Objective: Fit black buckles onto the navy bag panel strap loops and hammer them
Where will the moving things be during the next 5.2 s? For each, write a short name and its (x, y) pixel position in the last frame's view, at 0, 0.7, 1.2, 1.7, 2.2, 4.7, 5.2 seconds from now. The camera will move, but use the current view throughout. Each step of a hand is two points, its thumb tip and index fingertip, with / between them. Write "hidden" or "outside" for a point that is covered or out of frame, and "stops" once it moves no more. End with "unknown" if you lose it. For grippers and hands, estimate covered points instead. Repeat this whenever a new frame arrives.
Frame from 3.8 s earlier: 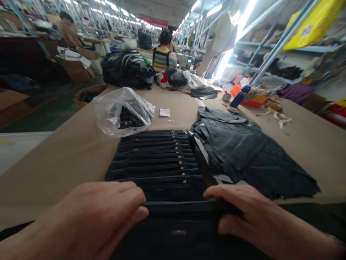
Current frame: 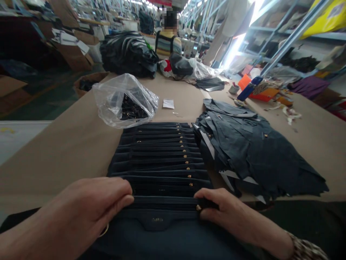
navy bag panel with gold fittings: (159, 230) (165, 211) (154, 211) (154, 211) hidden hidden hidden
right hand: (199, 212)/(194, 203) (194, 186)/(197, 193) (175, 238)/(169, 239) (181, 119)/(179, 118) (177, 122)/(177, 124) unknown

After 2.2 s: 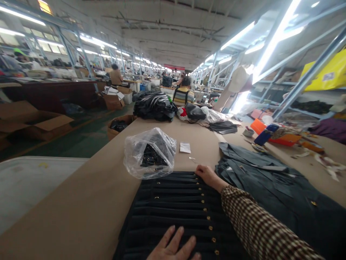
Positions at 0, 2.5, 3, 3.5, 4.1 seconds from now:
handful of small black buckles: hidden hidden (149, 158) (152, 170) (184, 172)

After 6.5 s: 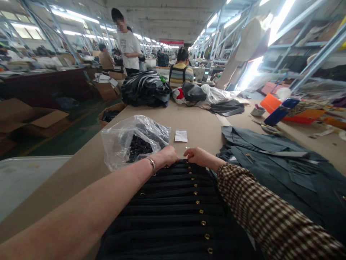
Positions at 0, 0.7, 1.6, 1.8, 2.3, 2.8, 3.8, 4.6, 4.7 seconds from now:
handful of small black buckles: hidden (175, 162) (174, 169) (175, 169) hidden hidden (177, 174) stops
left hand: (181, 161)/(178, 162) (183, 146)/(182, 153) (190, 158)/(186, 162) (190, 160)/(188, 163) (189, 166)/(185, 167) (184, 165)/(181, 165) (190, 157)/(188, 165) (186, 171)/(185, 173) (184, 172)/(184, 174)
right hand: (191, 159)/(184, 156) (180, 153)/(181, 153) (192, 161)/(191, 158) (192, 161)/(190, 159) (193, 167)/(191, 167) (193, 166)/(191, 167) (190, 161)/(188, 163) (196, 172)/(191, 172) (195, 172)/(192, 173)

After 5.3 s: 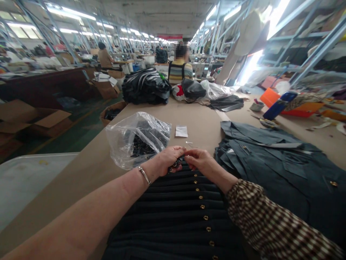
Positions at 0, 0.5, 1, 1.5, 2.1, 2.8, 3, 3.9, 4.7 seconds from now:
handful of small black buckles: (175, 166) (175, 167) (177, 172) hidden hidden (174, 172) (176, 173) hidden hidden
small black buckle: hidden (189, 158) (190, 162) (193, 166) (190, 166) hidden hidden hidden hidden
small black buckle: hidden hidden hidden hidden hidden (194, 154) (193, 157) (195, 171) (192, 172)
left hand: (188, 149)/(189, 156) (187, 151)/(187, 156) (192, 161)/(189, 166) (189, 167)/(188, 168) (186, 168)/(184, 169) (190, 153)/(189, 162) (192, 160)/(190, 163) (190, 171)/(189, 175) (186, 171)/(185, 174)
right hand: (184, 157)/(182, 157) (192, 150)/(194, 149) (192, 163)/(191, 163) (198, 168)/(194, 170) (198, 167)/(195, 170) (198, 150)/(198, 152) (198, 157)/(195, 156) (202, 175)/(197, 176) (201, 173)/(198, 175)

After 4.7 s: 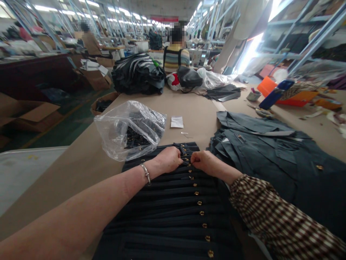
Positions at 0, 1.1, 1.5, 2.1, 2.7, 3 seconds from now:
small black buckle: hidden (182, 171) (187, 166) stops
left hand: (180, 161)/(179, 164) (178, 170)/(180, 174) (186, 169)/(187, 174) (185, 168)/(184, 173) (183, 170)/(181, 175) (182, 171)/(182, 173)
right hand: (196, 163)/(193, 164) (188, 178)/(187, 179) (190, 167)/(187, 170) (196, 169)/(193, 171) (196, 168)/(193, 171) (192, 168)/(190, 171)

